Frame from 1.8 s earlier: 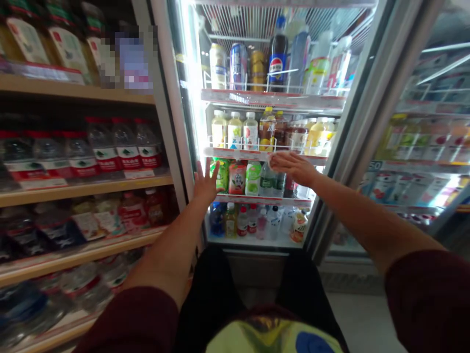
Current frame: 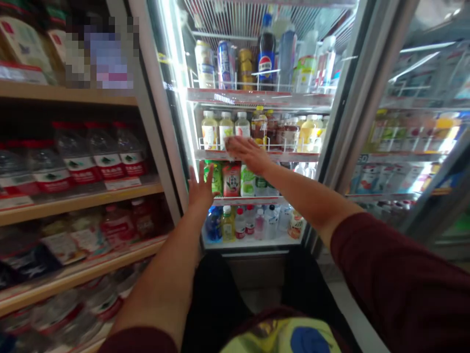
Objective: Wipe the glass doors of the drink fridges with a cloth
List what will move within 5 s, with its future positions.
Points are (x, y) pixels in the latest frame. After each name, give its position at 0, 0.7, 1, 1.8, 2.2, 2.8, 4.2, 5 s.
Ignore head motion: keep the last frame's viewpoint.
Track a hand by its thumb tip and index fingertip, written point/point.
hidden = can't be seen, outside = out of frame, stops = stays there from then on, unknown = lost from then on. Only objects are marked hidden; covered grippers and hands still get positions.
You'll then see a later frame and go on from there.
small beige cloth: (232, 147) (260, 166) (290, 137) (264, 196) (221, 206) (245, 98) (288, 196) (262, 174)
left hand: (221, 191)/(211, 166) (221, 192)/(209, 165) (219, 189)/(206, 164) (213, 209)/(208, 193) (205, 213)/(210, 195) (210, 197)/(210, 178) (237, 191)/(224, 164) (234, 191)/(226, 164)
right hand: (241, 155)/(226, 151) (270, 171)/(254, 169) (293, 154)/(281, 144) (274, 203)/(258, 200) (231, 210)/(216, 211) (245, 122)/(233, 106) (298, 197)/(284, 196) (269, 186)/(255, 180)

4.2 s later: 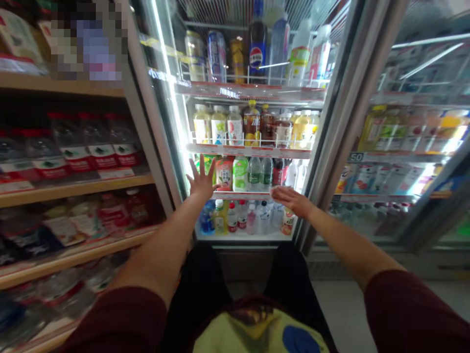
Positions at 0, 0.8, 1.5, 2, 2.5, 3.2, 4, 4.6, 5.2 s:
small beige cloth: (278, 194) (252, 171) (233, 149) (235, 118) (215, 129) (224, 84) (275, 132) (260, 172) (192, 135)
left hand: (226, 187)/(214, 159) (224, 187)/(216, 159) (208, 193)/(205, 167) (206, 193)/(204, 167) (206, 193)/(205, 167) (205, 193)/(206, 168) (208, 193)/(203, 168) (217, 186)/(208, 167) (190, 148)/(188, 132)
right hand: (288, 195)/(274, 194) (259, 183)/(245, 177) (242, 158)/(226, 152) (239, 140)/(227, 128) (225, 141)/(209, 134) (227, 106)/(214, 93) (276, 148)/(264, 140) (267, 177)/(253, 172) (267, 165)/(259, 140)

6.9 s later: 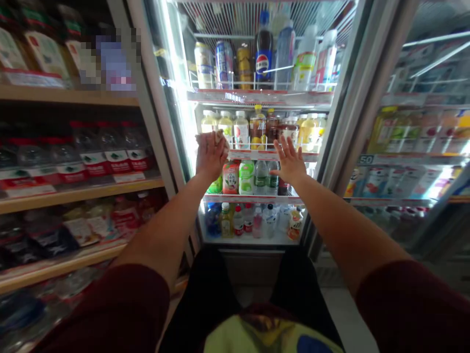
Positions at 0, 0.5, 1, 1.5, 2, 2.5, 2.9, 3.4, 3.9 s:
small beige cloth: (215, 144) (207, 137) (206, 146) (207, 148) (203, 144) (217, 122) (216, 121) (223, 152) (246, 169)
right hand: (270, 170)/(273, 140) (270, 170)/(274, 141) (270, 170)/(275, 140) (269, 170)/(275, 141) (268, 170)/(275, 140) (274, 176)/(273, 143) (277, 179)/(273, 147) stops

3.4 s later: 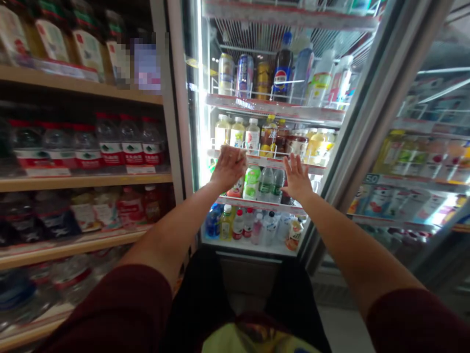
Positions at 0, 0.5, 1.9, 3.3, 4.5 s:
small beige cloth: (234, 157) (253, 175) (238, 136) (292, 158) (262, 129)
left hand: (239, 173)/(242, 159) (254, 184)/(260, 174) (236, 140)/(235, 124) (224, 185)/(225, 154) (224, 185)/(227, 155)
right hand: (281, 189)/(282, 158) (283, 190)/(281, 160) (255, 160)/(260, 142) (298, 170)/(284, 159) (260, 148)/(253, 136)

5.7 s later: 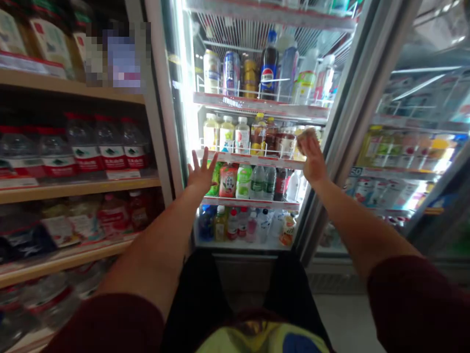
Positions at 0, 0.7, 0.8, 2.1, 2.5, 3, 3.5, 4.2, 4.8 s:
small beige cloth: (305, 140) (240, 191) (244, 142) (287, 150) (296, 178) (248, 194) (224, 152) (265, 163) (284, 171)
right hand: (303, 159)/(293, 144) (251, 193)/(239, 195) (251, 162)/(237, 156) (291, 168)/(279, 155) (300, 191)/(287, 181) (259, 196)/(246, 196) (238, 156)/(219, 152) (280, 168)/(265, 166) (297, 180)/(281, 176)

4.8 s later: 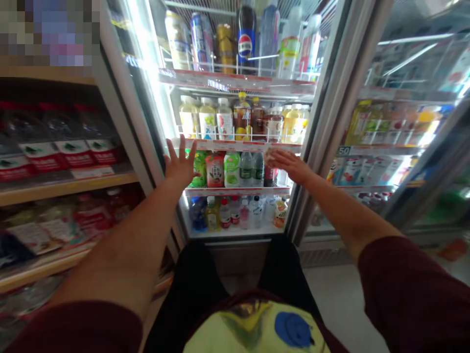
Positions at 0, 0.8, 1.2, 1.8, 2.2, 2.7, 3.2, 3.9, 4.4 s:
small beige cloth: (271, 157) (212, 202) (204, 156) (285, 102) (293, 122) (290, 154) (255, 167) (217, 100) (210, 93)
left hand: (208, 174)/(194, 141) (183, 193)/(190, 171) (187, 185)/(188, 161) (200, 180)/(200, 151) (201, 182)/(200, 151) (201, 181)/(200, 150) (202, 181)/(200, 150) (205, 181)/(201, 151) (201, 181)/(201, 151)
right hand: (284, 165)/(268, 162) (220, 204)/(208, 206) (220, 157)/(206, 158) (277, 127)/(268, 110) (291, 144)/(281, 129) (292, 171)/(278, 161) (264, 182)/(250, 176) (230, 124)/(214, 113) (224, 118)/(206, 104)

